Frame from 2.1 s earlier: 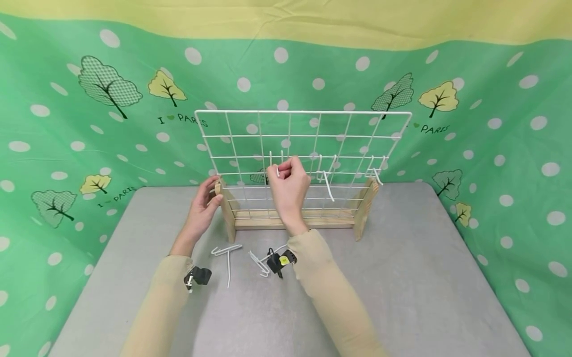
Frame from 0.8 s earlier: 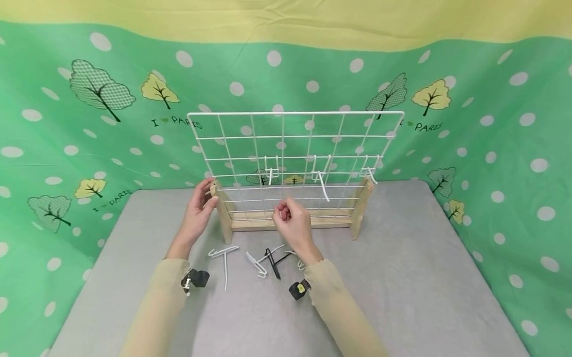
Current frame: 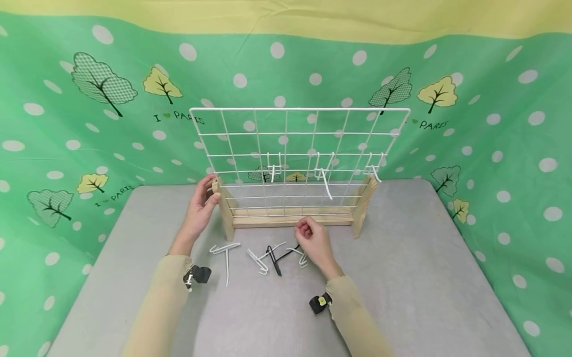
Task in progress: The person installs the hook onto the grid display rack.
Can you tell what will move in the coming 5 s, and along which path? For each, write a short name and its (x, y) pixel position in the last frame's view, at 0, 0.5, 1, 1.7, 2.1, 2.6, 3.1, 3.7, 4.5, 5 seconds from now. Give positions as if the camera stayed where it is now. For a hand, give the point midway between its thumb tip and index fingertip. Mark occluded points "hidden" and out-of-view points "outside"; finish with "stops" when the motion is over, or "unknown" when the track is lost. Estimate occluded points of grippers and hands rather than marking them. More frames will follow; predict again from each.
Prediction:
short white wire hook: (299, 256) (299, 256) (301, 254) (302, 252) (299, 253) (301, 258) (301, 258) (302, 255) (301, 244) (294, 239)
right hand: (294, 231) (306, 236) (305, 241) (304, 248) (297, 248) (297, 249) (298, 253) (300, 248) (301, 243) (294, 241)

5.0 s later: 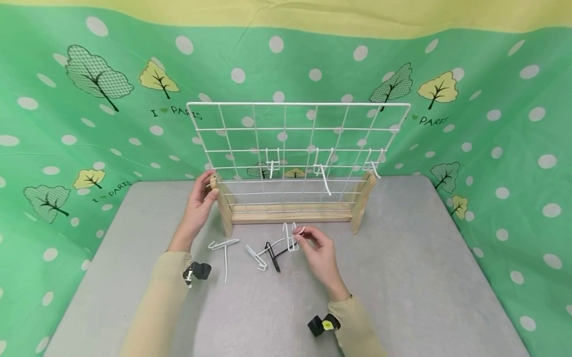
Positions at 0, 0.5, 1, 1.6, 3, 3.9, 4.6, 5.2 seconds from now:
short white wire hook: (292, 236) (287, 233) (273, 223) (249, 218) (232, 171) (222, 156) (220, 160) (218, 166)
right hand: (293, 238) (285, 235) (268, 231) (245, 223) (230, 177) (215, 160) (211, 161) (214, 169)

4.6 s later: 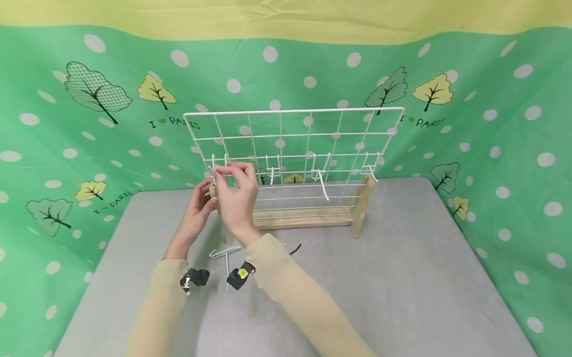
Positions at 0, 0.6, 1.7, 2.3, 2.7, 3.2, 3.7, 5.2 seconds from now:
black wire hook: (295, 250) (295, 250) (295, 250) (295, 250) (295, 250) (295, 250) (295, 250) (280, 265)
right hand: (208, 169) (212, 177) (229, 201) (245, 221) (254, 225) (267, 228) (277, 233) (282, 270)

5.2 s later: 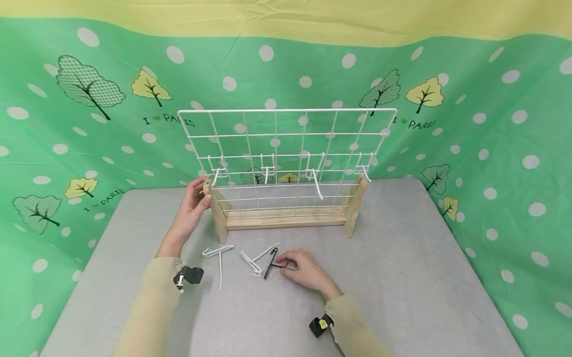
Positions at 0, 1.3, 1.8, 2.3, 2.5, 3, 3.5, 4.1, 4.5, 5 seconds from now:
black wire hook: (273, 264) (277, 271) (278, 264) (296, 257) (302, 251) (298, 233) (296, 217) (294, 207) (293, 201) (298, 211)
right hand: (275, 269) (279, 280) (283, 271) (300, 265) (306, 260) (300, 243) (298, 226) (294, 216) (294, 211) (301, 221)

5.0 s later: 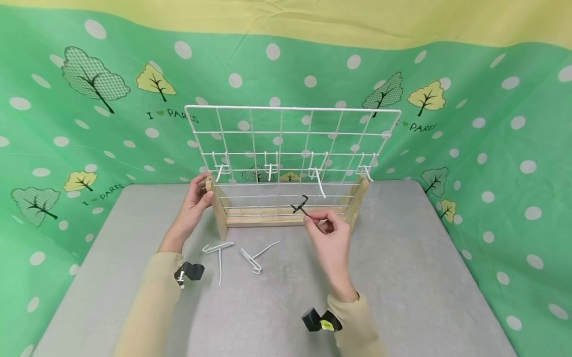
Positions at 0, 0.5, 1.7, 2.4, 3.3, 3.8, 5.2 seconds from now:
black wire hook: (302, 208) (316, 202) (359, 128) (364, 120) (355, 124) (356, 123) (355, 132)
right hand: (304, 219) (318, 212) (364, 138) (374, 129) (365, 134) (367, 135) (357, 134)

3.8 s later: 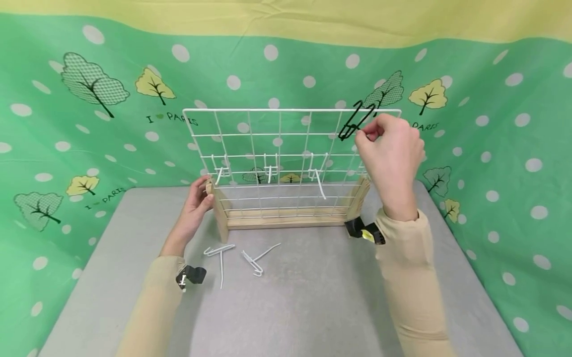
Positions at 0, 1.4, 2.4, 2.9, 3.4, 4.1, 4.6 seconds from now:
black wire hook: (356, 123) (354, 132) (357, 143) (349, 151) (355, 146) (350, 153) (350, 154)
right hand: (367, 135) (356, 135) (364, 144) (354, 151) (358, 147) (348, 163) (326, 206)

